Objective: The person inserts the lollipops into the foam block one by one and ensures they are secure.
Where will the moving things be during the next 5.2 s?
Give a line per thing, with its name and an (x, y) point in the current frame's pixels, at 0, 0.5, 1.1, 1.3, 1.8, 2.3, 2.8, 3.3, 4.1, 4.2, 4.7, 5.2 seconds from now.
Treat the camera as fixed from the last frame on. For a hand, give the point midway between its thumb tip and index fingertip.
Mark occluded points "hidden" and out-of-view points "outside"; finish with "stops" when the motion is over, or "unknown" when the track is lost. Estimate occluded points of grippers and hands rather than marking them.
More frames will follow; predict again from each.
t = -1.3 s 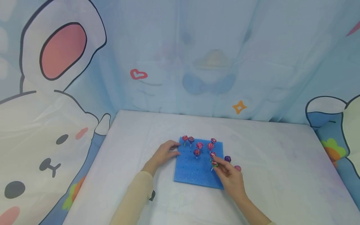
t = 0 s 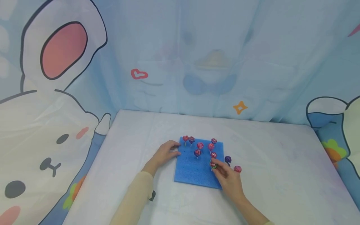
pink lollipop: (237, 169) (237, 169) (237, 169) (237, 169) (237, 169) (238, 168) (237, 168) (237, 168) (238, 166) (239, 164) (238, 151) (224, 150)
right hand: (221, 164) (223, 163) (246, 155) (247, 157) (247, 165) (247, 166) (245, 164) (244, 164) (246, 162) (246, 160) (245, 150) (232, 147)

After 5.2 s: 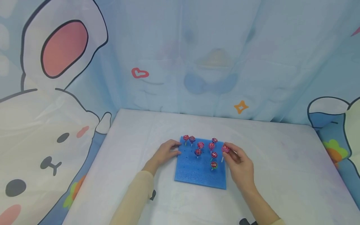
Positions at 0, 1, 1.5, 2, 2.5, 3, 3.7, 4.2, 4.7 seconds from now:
pink lollipop: (225, 150) (195, 156) (191, 157) (185, 159) stops
right hand: (233, 147) (204, 153) (200, 155) (195, 155) (193, 155) (193, 157) (193, 158) (194, 158) (201, 152)

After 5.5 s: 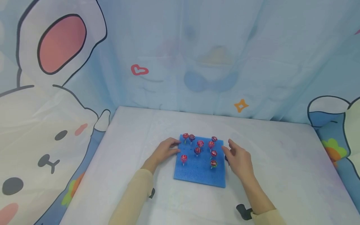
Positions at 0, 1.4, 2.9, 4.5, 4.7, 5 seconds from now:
purple lollipop: hidden (228, 157) (228, 141) (200, 162) stops
right hand: (235, 142) (237, 158) (235, 138) (207, 160) stops

